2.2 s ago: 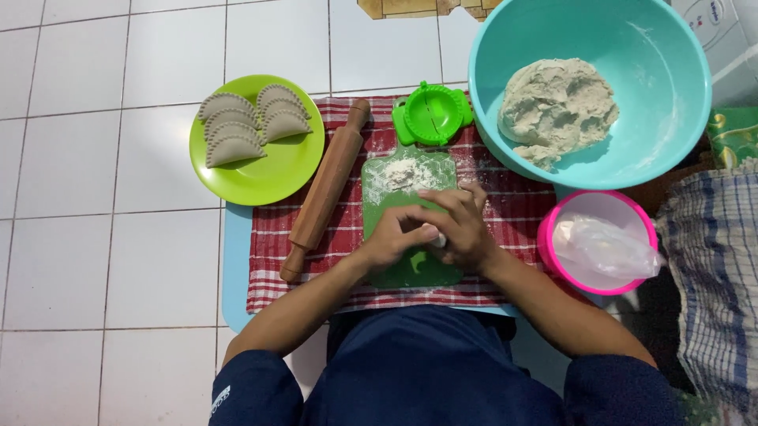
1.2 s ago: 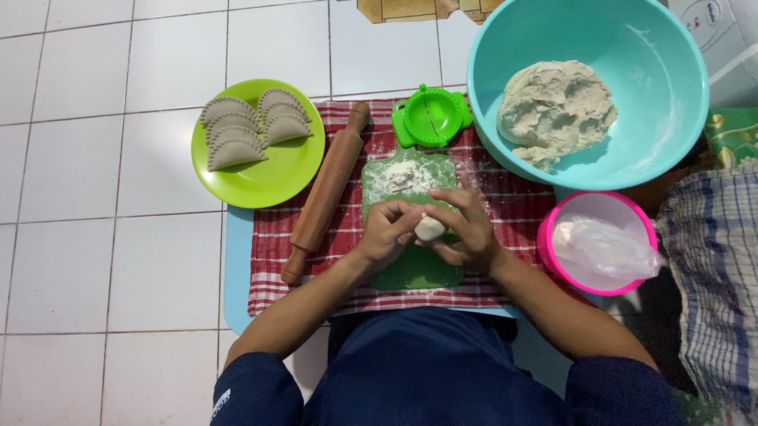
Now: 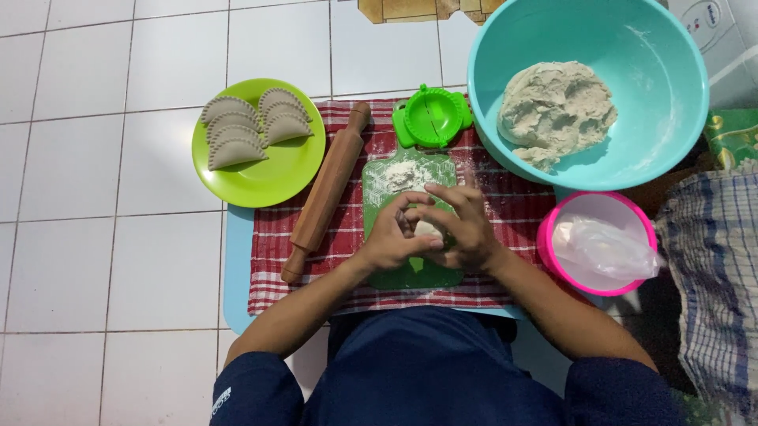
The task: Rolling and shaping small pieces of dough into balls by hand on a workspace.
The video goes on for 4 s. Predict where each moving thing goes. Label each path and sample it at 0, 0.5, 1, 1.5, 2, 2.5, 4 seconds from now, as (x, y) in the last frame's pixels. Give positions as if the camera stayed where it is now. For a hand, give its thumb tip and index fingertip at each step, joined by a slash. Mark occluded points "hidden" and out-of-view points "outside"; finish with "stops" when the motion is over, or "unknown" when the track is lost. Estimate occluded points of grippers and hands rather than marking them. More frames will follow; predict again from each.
left hand: (437, 239)/(431, 196) (435, 228)/(425, 189) (436, 236)/(434, 192) (434, 228)/(434, 189) (436, 234)/(435, 196) (437, 237)/(433, 195) (420, 217)/(435, 193)
right hand: (414, 243)/(416, 209) (419, 239)/(417, 209) (419, 235)/(420, 220) (423, 232)/(422, 215) (429, 232)/(425, 219) (420, 233)/(420, 216) (419, 237)/(422, 223)

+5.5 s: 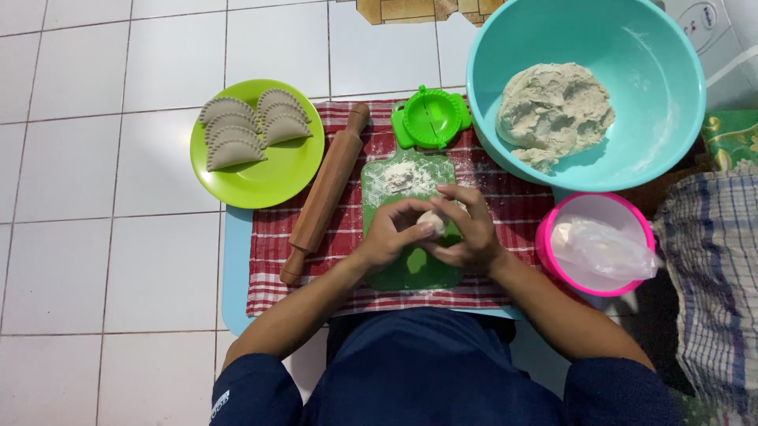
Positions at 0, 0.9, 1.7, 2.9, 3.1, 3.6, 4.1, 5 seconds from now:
small ball of dough: (431, 224) (430, 234) (433, 233) (407, 245) (408, 242) (426, 230) (417, 232) (428, 237)
left hand: (430, 221)/(435, 204) (436, 226)/(439, 217) (435, 229)/(437, 210) (407, 206)/(433, 209) (405, 206)/(431, 206) (439, 235)/(440, 227) (439, 240)/(434, 230) (437, 248)/(434, 198)
right hand: (419, 233)/(429, 201) (416, 236)/(417, 215) (427, 231)/(422, 215) (403, 254)/(403, 230) (410, 238)/(407, 225) (422, 236)/(418, 213) (420, 237)/(412, 214) (427, 242)/(415, 217)

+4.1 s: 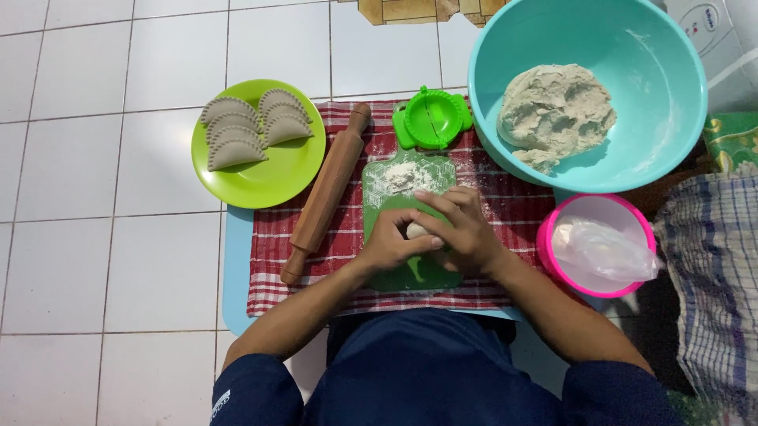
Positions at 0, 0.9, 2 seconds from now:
left hand: (440, 240)/(434, 230) (438, 248)/(435, 198) (435, 237)/(434, 202)
right hand: (421, 237)/(413, 214) (428, 242)/(416, 217) (426, 233)/(429, 219)

